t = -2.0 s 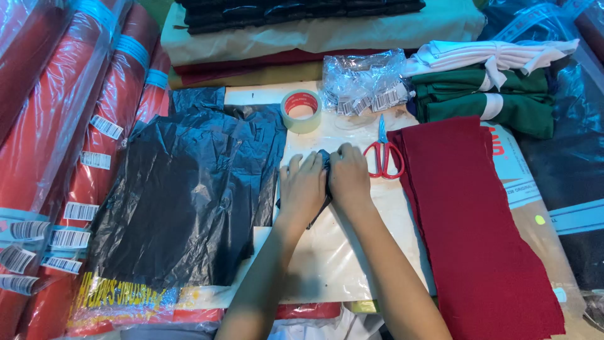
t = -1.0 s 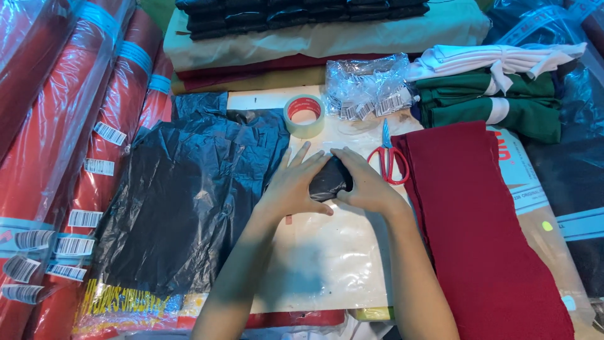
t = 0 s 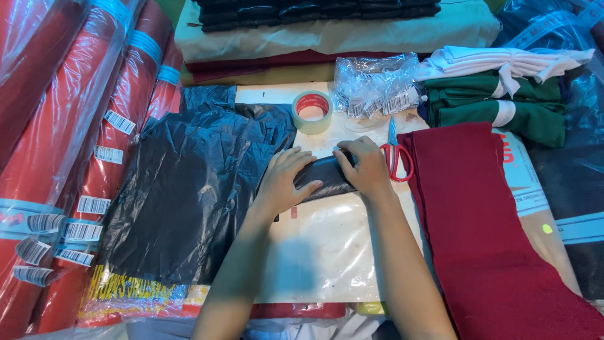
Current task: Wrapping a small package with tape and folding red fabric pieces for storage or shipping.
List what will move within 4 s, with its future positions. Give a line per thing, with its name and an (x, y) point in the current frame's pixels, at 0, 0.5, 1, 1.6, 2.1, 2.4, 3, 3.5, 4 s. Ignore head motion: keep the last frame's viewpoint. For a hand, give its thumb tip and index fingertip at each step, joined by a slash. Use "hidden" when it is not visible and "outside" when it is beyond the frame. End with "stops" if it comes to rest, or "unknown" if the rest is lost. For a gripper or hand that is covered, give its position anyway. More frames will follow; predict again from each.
roll of clear tape with red core: (312, 111) (310, 110) (337, 140) (324, 147) (326, 144) (326, 145) (328, 147) (326, 146) (320, 148)
left hand: (321, 181)/(317, 157) (315, 137)/(309, 120) (332, 161)/(335, 153) (325, 163)/(300, 128) (334, 166)/(320, 133) (340, 171)/(302, 126) (335, 167)/(318, 132) (334, 166)/(316, 130) (343, 170)/(297, 144)
right hand: (336, 152)/(338, 146) (338, 153)/(339, 147) (341, 156)/(364, 127) (328, 163)/(345, 140) (337, 158)/(335, 156) (339, 158)/(338, 158) (342, 163)/(338, 156) (342, 159)/(335, 156) (339, 161)/(336, 135)

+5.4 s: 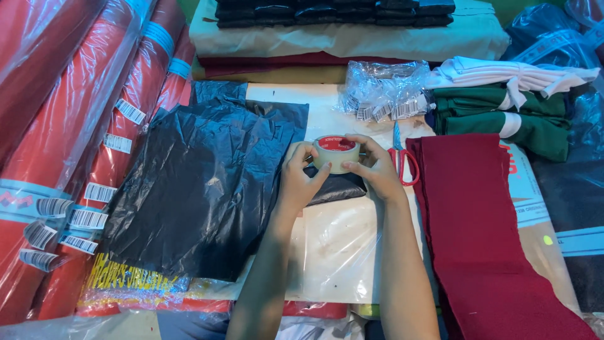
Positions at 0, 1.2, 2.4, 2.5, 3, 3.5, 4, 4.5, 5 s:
roll of clear tape with red core: (336, 154) (342, 158) (352, 151) (353, 149) (349, 155) (353, 155) (354, 155) (361, 151) (355, 150)
left hand: (330, 161)/(316, 156) (330, 168)/(319, 168) (329, 160)/(328, 157) (328, 158)/(330, 156) (322, 157)/(324, 160) (334, 170)/(332, 139) (334, 170)/(332, 140) (327, 161)/(326, 138) (329, 161)/(331, 159)
right hand: (339, 166)/(346, 136) (343, 169)/(353, 138) (340, 163)/(362, 136) (340, 161)/(364, 135) (339, 165)/(364, 138) (347, 161)/(369, 134) (349, 162)/(370, 133) (352, 160)/(378, 132) (341, 161)/(368, 134)

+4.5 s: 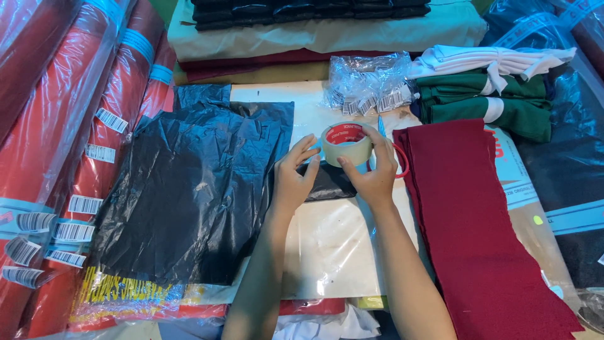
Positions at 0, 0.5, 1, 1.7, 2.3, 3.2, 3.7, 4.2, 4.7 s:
roll of clear tape with red core: (347, 144) (341, 145) (337, 149) (344, 144) (338, 146) stops
left hand: (314, 157)/(311, 133) (316, 157)/(318, 155) (316, 161)/(314, 164) (316, 151)/(318, 146) (315, 155)/(315, 149) (311, 155)/(315, 160) (320, 160)/(315, 150) (314, 157)/(315, 154) (310, 154)/(312, 159)
right hand: (339, 154)/(363, 125) (328, 156)/(353, 128) (325, 160)/(348, 132) (335, 152)/(361, 126) (325, 158)/(349, 131) (328, 156)/(352, 133) (328, 158)/(355, 132) (327, 158)/(350, 135) (323, 160)/(348, 137)

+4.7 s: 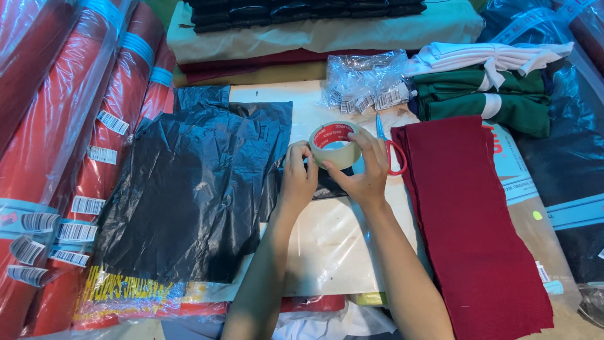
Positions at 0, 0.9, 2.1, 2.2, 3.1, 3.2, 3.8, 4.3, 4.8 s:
roll of clear tape with red core: (335, 145) (338, 145) (351, 151) (351, 151) (322, 136) (320, 135) (311, 126) (310, 123) (322, 125)
red-handled scissors: (385, 147) (385, 147) (385, 147) (385, 147) (380, 145) (383, 136) (349, 145) (340, 172) (335, 174)
left hand: (310, 152)/(312, 157) (303, 152)/(315, 152) (311, 158)/(312, 162) (311, 158)/(311, 159) (291, 149)/(290, 150) (288, 149)/(288, 150) (282, 145)/(282, 146) (282, 144)/(284, 144) (290, 147)/(292, 145)
right hand: (323, 159)/(347, 135) (332, 152)/(355, 125) (372, 147)/(364, 132) (372, 145)/(363, 131) (380, 154)/(388, 144) (384, 150)/(391, 137) (355, 154)/(357, 128) (367, 166)/(327, 181) (348, 171)/(320, 172)

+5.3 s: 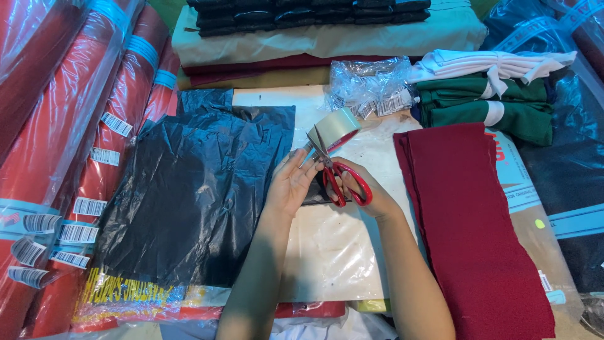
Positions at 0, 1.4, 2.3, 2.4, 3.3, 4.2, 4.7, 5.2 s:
small black plastic-wrapped package: (319, 185) (319, 185) (319, 185) (319, 185) (319, 185) (328, 165) (322, 171) (321, 182)
roll of clear tape with red core: (335, 130) (326, 134) (326, 132) (325, 120) (315, 108) stops
red-handled scissors: (333, 170) (333, 167) (337, 143) (324, 137) (316, 99) stops
left hand: (298, 153)/(300, 152) (293, 149)/(293, 150) (266, 150)/(279, 144) (266, 151)/(280, 143) (284, 147)/(302, 139) (344, 188)/(333, 147) (302, 145)/(331, 151) (314, 161)/(310, 142)
right hand: (344, 168)/(322, 167) (330, 162)/(329, 175) (328, 144)/(332, 136) (321, 133)/(316, 124) (314, 115)/(311, 112) (394, 128)/(385, 123) (370, 138)/(350, 134) (351, 142)/(329, 139)

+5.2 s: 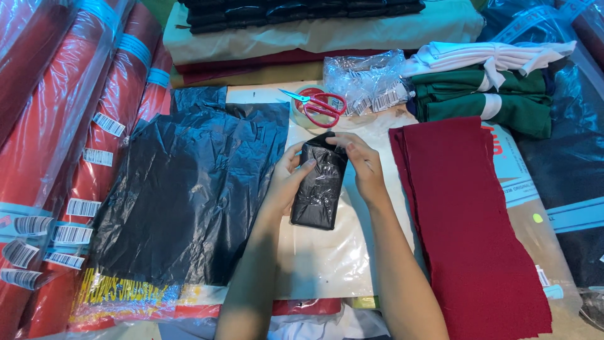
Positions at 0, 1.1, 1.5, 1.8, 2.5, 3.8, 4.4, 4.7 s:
small black plastic-wrapped package: (319, 183) (308, 189) (311, 189) (311, 190) (309, 192) (319, 188) stops
left hand: (312, 162)/(308, 142) (298, 156)/(305, 149) (309, 163)/(312, 149) (300, 160)/(311, 151) (293, 155)/(308, 154) (311, 160)/(310, 145) stops
right hand: (348, 143)/(327, 140) (322, 157)/(318, 167) (326, 148)/(328, 148) (319, 156)/(318, 158) (316, 165)/(313, 170) (320, 155)/(329, 136) (314, 159)/(324, 136) (318, 158)/(325, 146)

